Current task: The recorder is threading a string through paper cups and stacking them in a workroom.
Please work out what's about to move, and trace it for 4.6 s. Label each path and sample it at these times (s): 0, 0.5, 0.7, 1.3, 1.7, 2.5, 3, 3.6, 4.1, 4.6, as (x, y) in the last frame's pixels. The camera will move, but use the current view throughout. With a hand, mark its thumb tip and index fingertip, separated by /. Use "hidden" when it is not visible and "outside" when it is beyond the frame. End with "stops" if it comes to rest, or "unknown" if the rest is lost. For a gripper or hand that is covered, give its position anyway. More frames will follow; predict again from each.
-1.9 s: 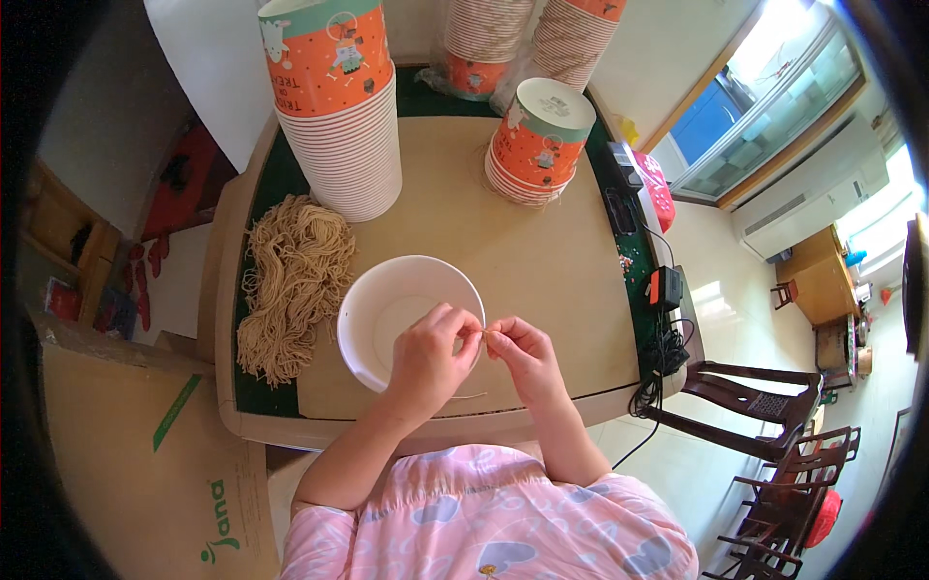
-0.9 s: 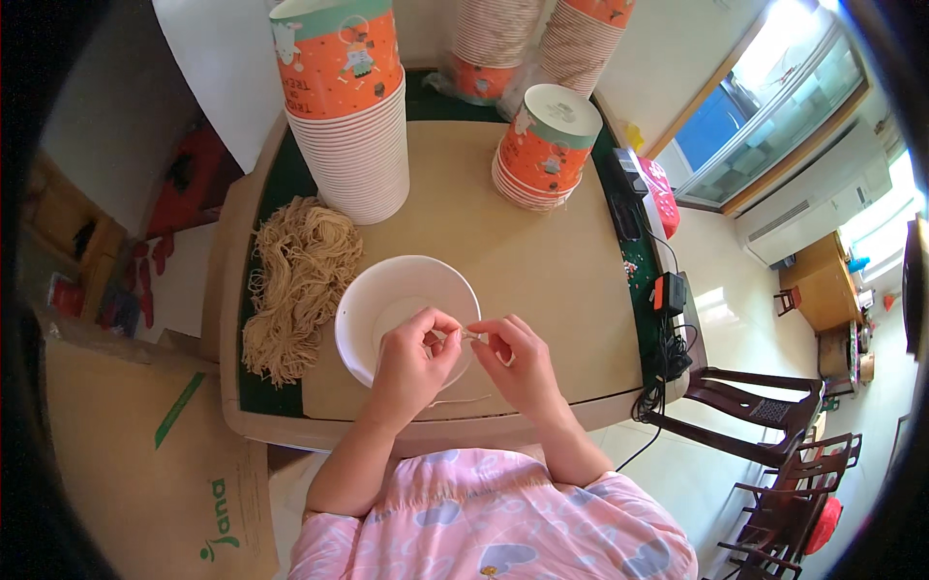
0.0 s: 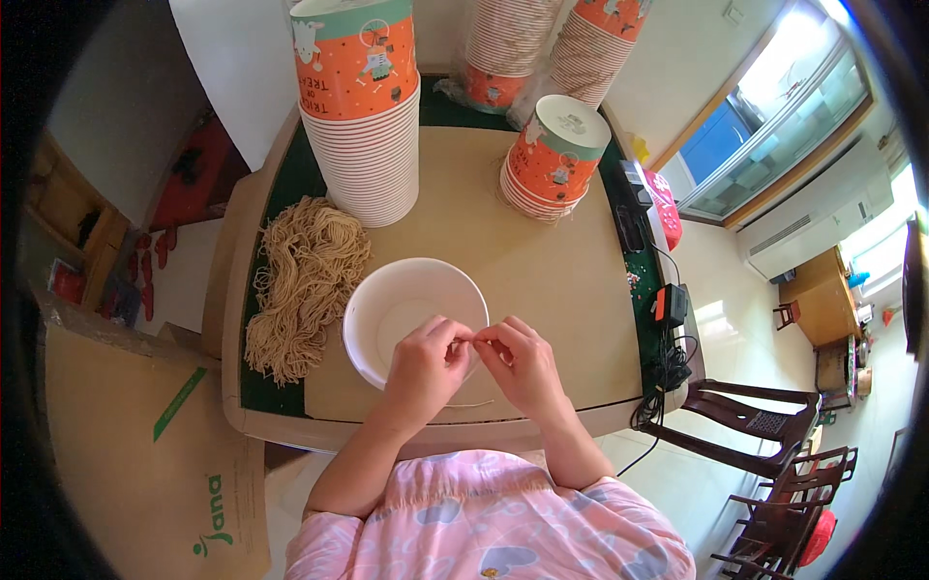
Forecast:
orange printed paper cup: (414, 318) (414, 317) (419, 318) (413, 320) (411, 320) (409, 320) (411, 316) (410, 316) (487, 305) (485, 301)
piece of tan string: (473, 342) (472, 343) (466, 341) (465, 341) (466, 341) (465, 340) (476, 338) (474, 338) (452, 282) (439, 291)
left hand: (466, 346)/(467, 334) (462, 348)/(462, 339) (450, 346)/(451, 338) (456, 341)/(454, 333) (457, 341)/(452, 334) (454, 325)/(449, 327) (471, 346)/(466, 342) (461, 345)/(462, 349) (400, 339)/(416, 327) (403, 342)/(423, 323)
right hand: (480, 345)/(480, 341) (481, 347)/(481, 345) (481, 349)/(483, 345) (471, 347)/(476, 343) (475, 343)/(478, 340) (474, 345)/(476, 342) (485, 336)/(489, 331) (490, 337)/(494, 332) (504, 238)/(499, 234) (441, 391)/(434, 377)

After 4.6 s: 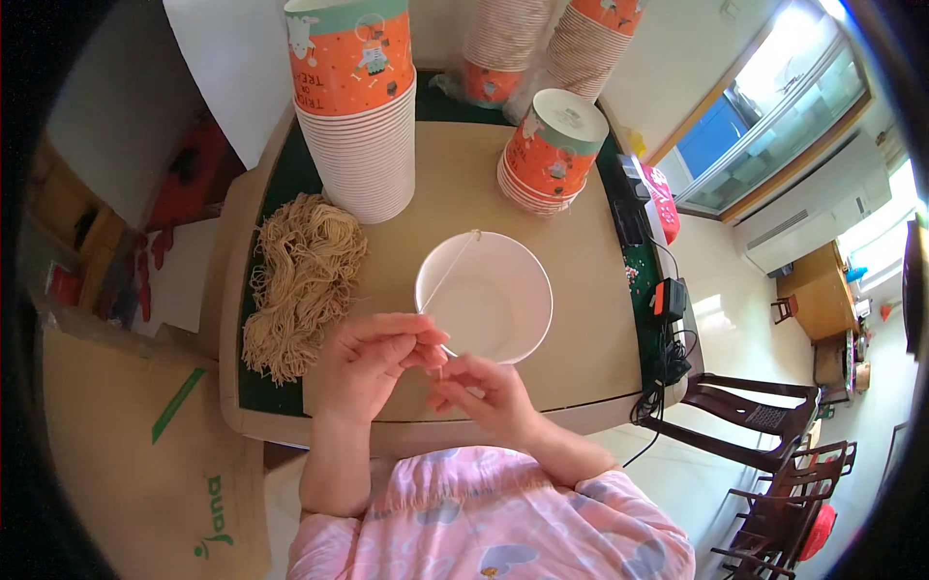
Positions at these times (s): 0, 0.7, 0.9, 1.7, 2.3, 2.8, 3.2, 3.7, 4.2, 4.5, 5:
orange printed paper cup: (485, 297) (469, 309) (467, 310) (441, 278) (442, 280) (443, 289) (439, 290) (442, 289) stops
piece of tan string: (438, 287) (457, 369) (462, 369) (462, 338) (465, 316) (471, 318) (477, 326) (489, 334) (511, 322) (505, 322) (496, 317)
left hand: (403, 339)/(423, 320) (462, 406)/(473, 397) (473, 398)/(482, 382) (461, 339)/(468, 319) (469, 342)/(477, 323) (484, 351)/(491, 334) (480, 340)/(487, 329) (479, 333)/(483, 325) (501, 329)/(497, 327) (500, 329)/(496, 327) (455, 299)/(452, 279)
right hand: (441, 388)/(434, 374) (574, 355)/(573, 346) (570, 365)/(574, 352) (481, 347)/(479, 347) (480, 341)/(481, 342) (491, 344)/(492, 340) (494, 344)/(498, 338) (496, 335)/(503, 324) (524, 310)/(528, 309) (512, 328)/(514, 311) (510, 315)/(510, 310)

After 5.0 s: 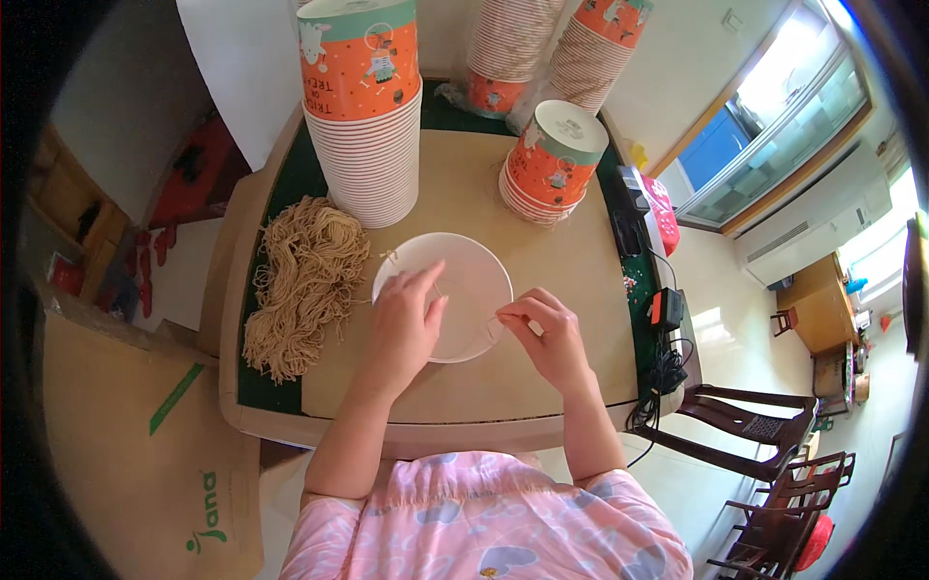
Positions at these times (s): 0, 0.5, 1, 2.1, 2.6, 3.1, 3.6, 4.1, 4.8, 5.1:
left hand: (453, 303)/(451, 283) (479, 325)/(477, 320) (468, 344)/(476, 342) (487, 328)/(488, 339) (484, 333)/(483, 332) (480, 328)/(485, 328) (481, 333)/(481, 332) stops
right hand: (506, 320)/(507, 315) (501, 325)/(501, 319) (501, 320)/(502, 315) (499, 340)/(500, 332) (500, 344)/(497, 326) (495, 336)/(499, 332) (496, 335)/(500, 330) (501, 332)/(502, 330) (507, 334)/(506, 322) (506, 336)/(506, 322)

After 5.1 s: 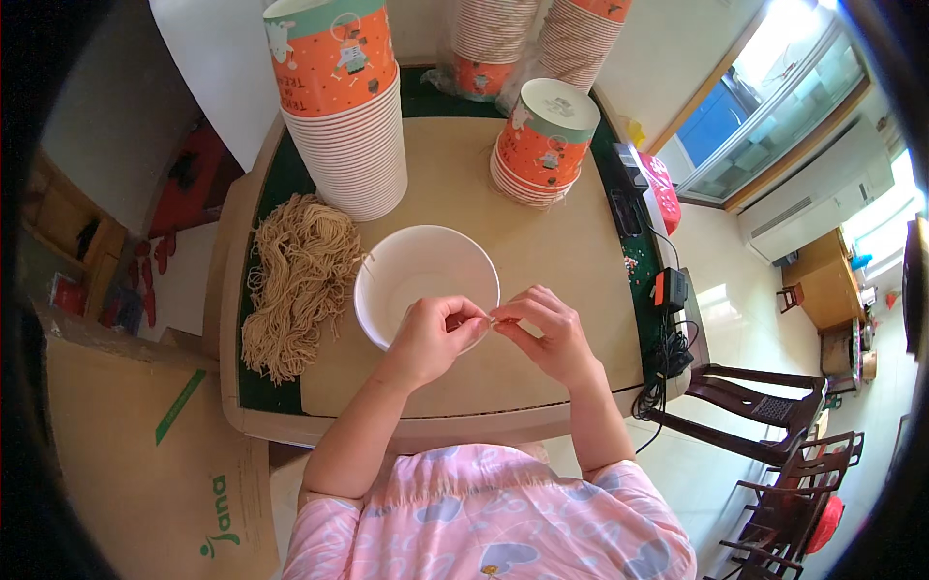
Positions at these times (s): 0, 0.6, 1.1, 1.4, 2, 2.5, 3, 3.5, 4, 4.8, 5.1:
right hand: (502, 325)/(501, 311) (503, 321)/(504, 312) (510, 325)/(514, 312) (500, 328)/(506, 321) (500, 323)/(506, 324) (496, 325)/(500, 326) (485, 334)/(494, 333) (496, 341)/(490, 326) (484, 337)/(489, 334) stops

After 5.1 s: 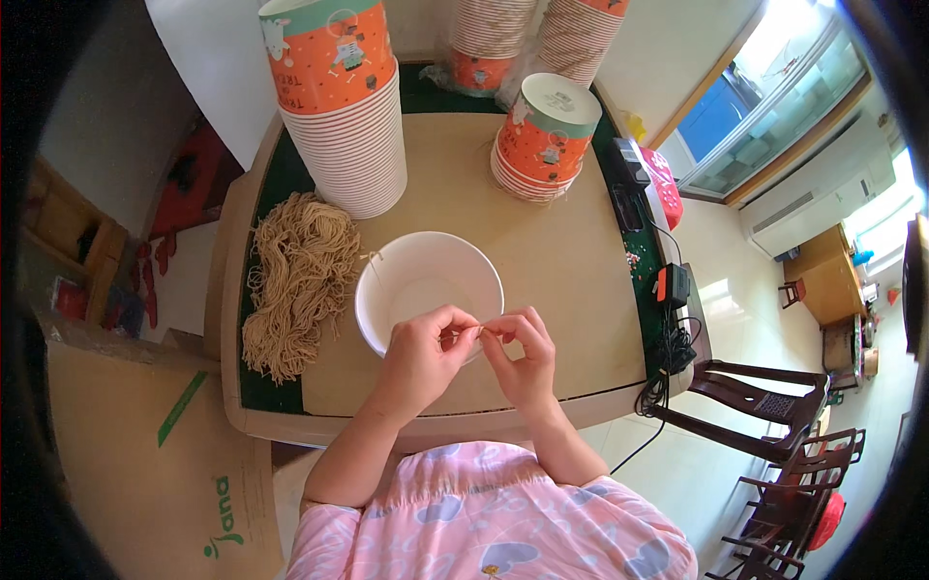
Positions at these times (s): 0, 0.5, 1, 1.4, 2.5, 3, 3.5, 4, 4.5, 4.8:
orange printed paper cup: (428, 297) (424, 297) (419, 297) (425, 299) (423, 302) (426, 307) (422, 308) (414, 316) (423, 332) (422, 330)
piece of tan string: (480, 329) (470, 332) (479, 334) (473, 332) (473, 332) (478, 325) (489, 329) (496, 328) (499, 313) (435, 256)
left hand: (472, 331)/(470, 327) (461, 331)/(459, 324) (472, 340)/(470, 333) (466, 337)/(467, 321) (461, 334)/(466, 336) (463, 326)/(462, 326) (479, 332)/(474, 330) (475, 328)/(477, 336) (472, 326)/(475, 317) (380, 266)/(383, 261)
right hand: (481, 336)/(488, 327) (476, 341)/(482, 333) (483, 340)/(485, 334) (482, 336)/(484, 333) (485, 334)/(486, 333) (492, 331)/(493, 330) (491, 336)/(496, 331) (506, 335)/(512, 330) (497, 303)/(498, 294) (479, 256)/(477, 257)

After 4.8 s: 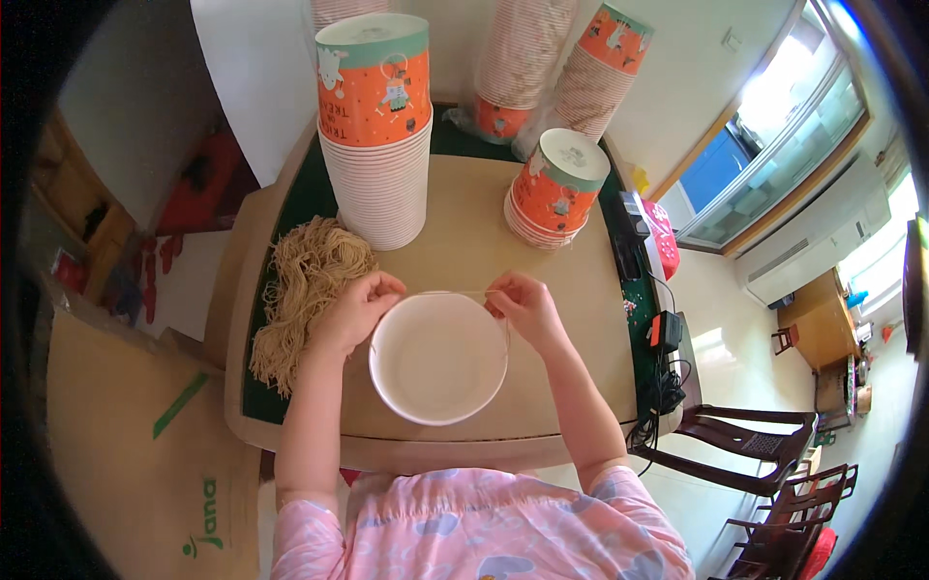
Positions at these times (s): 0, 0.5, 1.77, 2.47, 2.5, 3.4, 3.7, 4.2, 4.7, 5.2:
orange printed paper cup: (438, 357) (461, 363) (535, 168) (493, 177) stops
orange printed paper cup: (374, 83) (374, 83) (374, 83) (377, 83) (376, 84) (372, 59) (373, 27) (364, 13) outside (399, 270)
left hand: (399, 296)/(401, 290) (437, 325)/(434, 319) (418, 329)/(419, 317) (316, 135)/(319, 142) (316, 135)/(319, 142) (314, 109)/(315, 121) (303, 70)/(306, 79) (314, 45)/(327, 51) (312, 46)/(322, 39) (305, 323)/(304, 318)
right hand: (490, 295)/(488, 295) (501, 310)/(489, 307) (550, 200)/(545, 184) (441, 117)/(439, 124) (440, 118)/(438, 124) (436, 93)/(437, 101) (448, 62)/(444, 69) (434, 37)/(432, 45) outside (498, 288)/(499, 269)

